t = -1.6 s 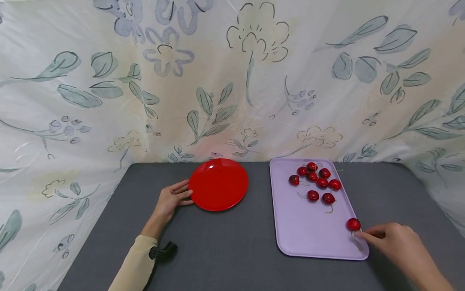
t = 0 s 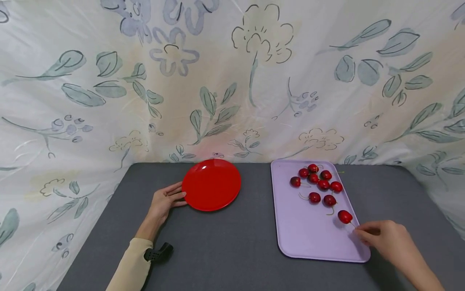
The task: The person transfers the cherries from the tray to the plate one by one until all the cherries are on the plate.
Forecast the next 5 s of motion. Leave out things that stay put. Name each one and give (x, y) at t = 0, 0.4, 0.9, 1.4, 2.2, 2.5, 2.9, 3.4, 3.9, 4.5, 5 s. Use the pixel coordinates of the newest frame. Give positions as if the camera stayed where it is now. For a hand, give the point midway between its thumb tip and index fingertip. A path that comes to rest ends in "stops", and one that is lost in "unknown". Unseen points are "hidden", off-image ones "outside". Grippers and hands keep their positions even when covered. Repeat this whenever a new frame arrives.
red cherry: (345, 217) (342, 207) (321, 195) (304, 184) (265, 172) (256, 170) (238, 163) (216, 161) (208, 168) stops
right hand: (357, 236) (350, 225) (324, 213) (309, 200) (275, 186) (265, 184) (246, 177) (222, 173) (215, 176) stops

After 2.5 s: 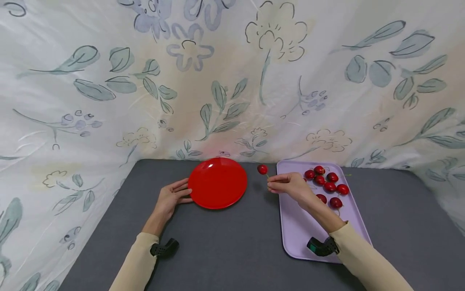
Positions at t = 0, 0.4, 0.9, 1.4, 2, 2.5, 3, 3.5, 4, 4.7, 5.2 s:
red cherry: (262, 169) (245, 162) (223, 159) (214, 166) stops
right hand: (271, 183) (253, 176) (228, 171) (220, 174) (220, 174) (220, 176) (224, 172) (241, 162) (264, 162) (314, 165) (339, 181)

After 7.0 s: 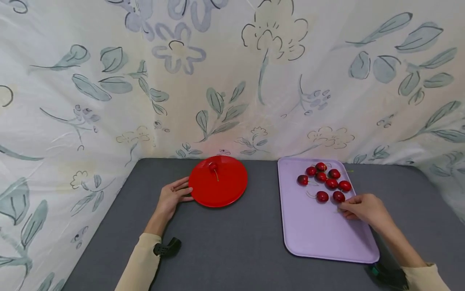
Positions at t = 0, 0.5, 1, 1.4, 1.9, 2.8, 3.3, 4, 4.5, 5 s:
red cherry: (339, 196) (337, 198) (330, 186) (315, 176) (275, 170) (243, 162) (230, 160) (219, 166) stops
right hand: (344, 209) (348, 205) (340, 193) (325, 181) (287, 175) (252, 166) (237, 163) (227, 169) (224, 170) (229, 166)

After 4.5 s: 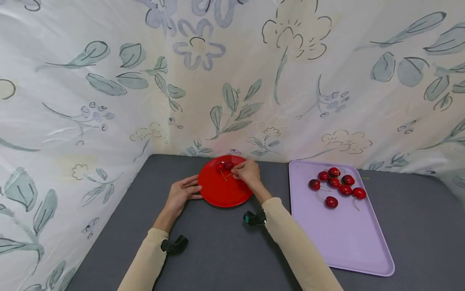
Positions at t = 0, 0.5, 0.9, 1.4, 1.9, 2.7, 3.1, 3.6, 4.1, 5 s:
red cherry: (359, 193) (359, 193) (359, 193) (359, 193) (359, 193) (359, 193) (359, 193) (359, 193) (359, 192) (358, 182)
right hand: (234, 170) (239, 166) (252, 160) (273, 149) (310, 163) (351, 192) (362, 207) (359, 211) (358, 210) (362, 195)

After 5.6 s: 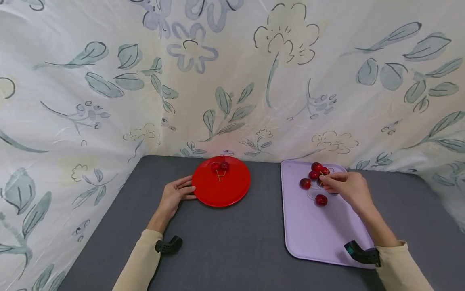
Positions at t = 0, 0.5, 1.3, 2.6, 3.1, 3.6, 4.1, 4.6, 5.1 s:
red cherry: (317, 167) (295, 163) (269, 163) (243, 163) (235, 166) stops
right hand: (325, 178) (304, 174) (276, 174) (248, 173) (239, 175) (235, 176) (233, 176) (231, 174) (237, 168)

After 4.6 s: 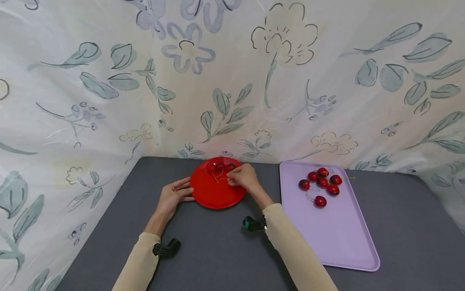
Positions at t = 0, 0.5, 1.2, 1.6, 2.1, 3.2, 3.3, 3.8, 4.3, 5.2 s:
red cherry: (304, 184) (304, 184) (304, 184) (304, 184) (304, 184) (286, 166) (282, 165) (266, 162) (256, 165) (237, 169)
right hand: (230, 175) (236, 169) (276, 167) (305, 176) (317, 188) (297, 170) (293, 169) (276, 168) (263, 172) (243, 172)

